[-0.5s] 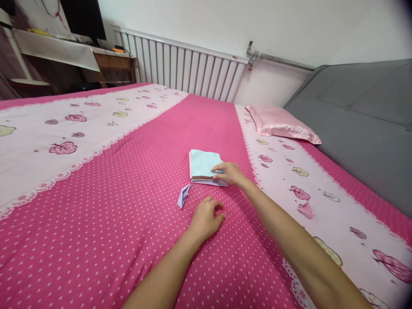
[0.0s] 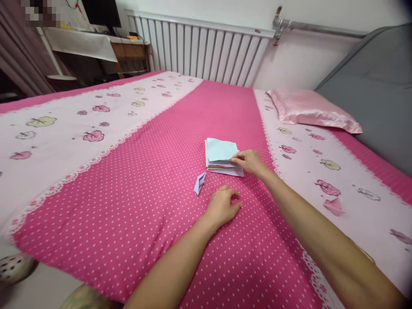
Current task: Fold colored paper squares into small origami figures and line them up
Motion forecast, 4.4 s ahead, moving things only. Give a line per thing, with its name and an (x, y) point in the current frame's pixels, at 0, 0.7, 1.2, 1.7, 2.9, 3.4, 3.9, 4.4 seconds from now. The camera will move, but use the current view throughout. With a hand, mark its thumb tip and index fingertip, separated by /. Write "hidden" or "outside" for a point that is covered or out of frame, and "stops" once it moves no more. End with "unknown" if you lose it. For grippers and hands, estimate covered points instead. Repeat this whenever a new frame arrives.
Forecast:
light blue paper square: (221, 150) (219, 151) (219, 151) (219, 151) (247, 195) (241, 207) (246, 207) (260, 204)
left hand: (239, 204)/(240, 199) (236, 202)/(238, 197) (236, 203)/(238, 198) (236, 203)/(238, 197) (227, 174)/(233, 185) (235, 190)/(236, 190) (235, 188)/(237, 188) (243, 181)/(248, 191)
right hand: (232, 160)/(229, 162) (221, 165)/(220, 159) (221, 165)/(220, 159) (221, 164)/(220, 159) (253, 220)/(245, 218) (260, 230)/(246, 214) (259, 214)/(256, 204) (275, 199)/(266, 195)

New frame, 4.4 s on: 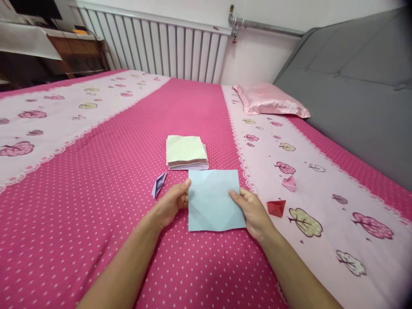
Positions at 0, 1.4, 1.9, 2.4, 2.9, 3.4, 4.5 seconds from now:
light blue paper square: (215, 200) (208, 199) (213, 188) (210, 189) (209, 189) (201, 181) (201, 184)
left hand: (193, 179)/(205, 188) (198, 188)/(205, 185) (193, 181)/(206, 180) (204, 190)/(206, 187) (202, 189)/(205, 185) (196, 180)/(200, 175) (201, 188)/(211, 186)
right hand: (229, 191)/(225, 189) (220, 206)/(217, 199) (222, 194)/(226, 206) (223, 195)/(229, 187) (231, 189)/(239, 175) (224, 199)/(216, 186) (219, 202)/(216, 203)

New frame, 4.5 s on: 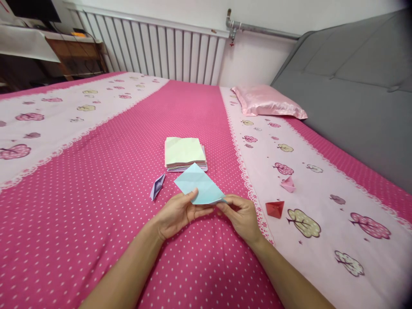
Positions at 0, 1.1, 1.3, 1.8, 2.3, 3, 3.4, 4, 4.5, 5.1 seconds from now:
light blue paper square: (200, 185) (198, 184) (198, 182) (196, 180) (207, 195) (206, 191) (206, 193) (210, 204) (211, 204) (209, 199)
left hand: (200, 190)/(210, 188) (209, 196)/(211, 193) (206, 193)/(208, 192) (205, 190)/(206, 188) (195, 188)/(180, 170) (221, 220)/(219, 194) (197, 186)/(203, 182) (204, 192)/(214, 192) (205, 193)/(216, 196) (207, 195)/(217, 197)
right hand: (217, 204)/(215, 205) (220, 199)/(228, 194) (218, 199)/(224, 193) (219, 198)/(221, 192) (233, 204)/(226, 197) (229, 195)/(230, 189) (233, 204)/(228, 196) (221, 212)/(216, 209) (221, 215)/(214, 211) (221, 201)/(224, 205)

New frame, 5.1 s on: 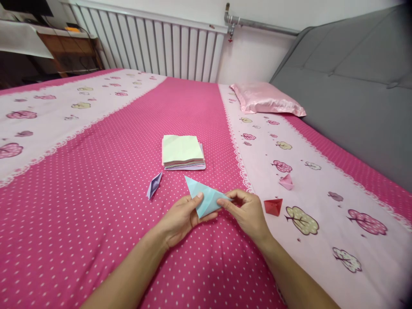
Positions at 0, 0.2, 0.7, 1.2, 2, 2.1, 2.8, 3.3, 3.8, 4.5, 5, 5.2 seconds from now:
light blue paper square: (207, 198) (208, 198) (207, 196) (211, 198) (220, 205) (218, 203) (214, 207) (214, 208) (214, 207) (215, 208) (212, 215) (211, 215)
left hand: (205, 194)/(215, 196) (209, 197)/(218, 200) (216, 205)/(217, 204) (219, 210)/(218, 214) (216, 206)/(213, 217) (214, 201)/(212, 209) (222, 213)/(212, 200) (222, 214)/(211, 199) (220, 212)/(211, 199) (218, 212)/(215, 198) (198, 209)/(212, 202) (196, 211)/(211, 205)
right hand: (218, 200)/(222, 204) (218, 200)/(225, 203) (221, 198)/(232, 194) (216, 205)/(217, 205) (218, 202)/(225, 209) (219, 200)/(220, 206) (217, 196)/(214, 204) (215, 201)/(216, 202) (215, 198)/(214, 201) (214, 208)/(212, 196) (224, 210)/(211, 200) (224, 212)/(209, 204)

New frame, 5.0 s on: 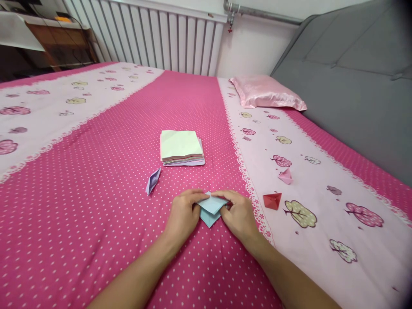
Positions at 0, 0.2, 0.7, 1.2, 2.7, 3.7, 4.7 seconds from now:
left hand: (196, 204)/(211, 197) (194, 206)/(210, 200) (206, 211)/(212, 211) (206, 219)/(208, 197) (207, 221)/(213, 204) (200, 204)/(203, 201) (210, 205)/(218, 190)
right hand: (223, 204)/(210, 195) (223, 206)/(208, 199) (213, 218)/(206, 198) (210, 220)/(209, 194) (222, 220)/(218, 204) (220, 209)/(220, 209) (216, 205)/(217, 205)

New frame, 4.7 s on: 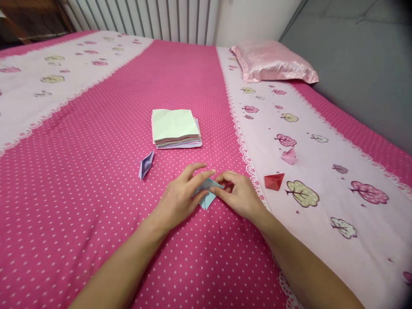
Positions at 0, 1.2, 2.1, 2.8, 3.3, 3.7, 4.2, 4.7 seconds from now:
left hand: (205, 189)/(213, 173) (196, 183)/(204, 175) (190, 197)/(194, 191) (193, 186)/(191, 189) (195, 187)/(200, 187) (195, 188)/(198, 185) (196, 183)/(199, 184) (193, 183)/(200, 182)
right hand: (212, 188)/(213, 187) (224, 182)/(215, 183) (210, 202)/(209, 189) (211, 187)/(215, 191) (211, 189)/(202, 185) (210, 191)/(205, 181) (215, 179)/(208, 177) (228, 179)/(210, 168)

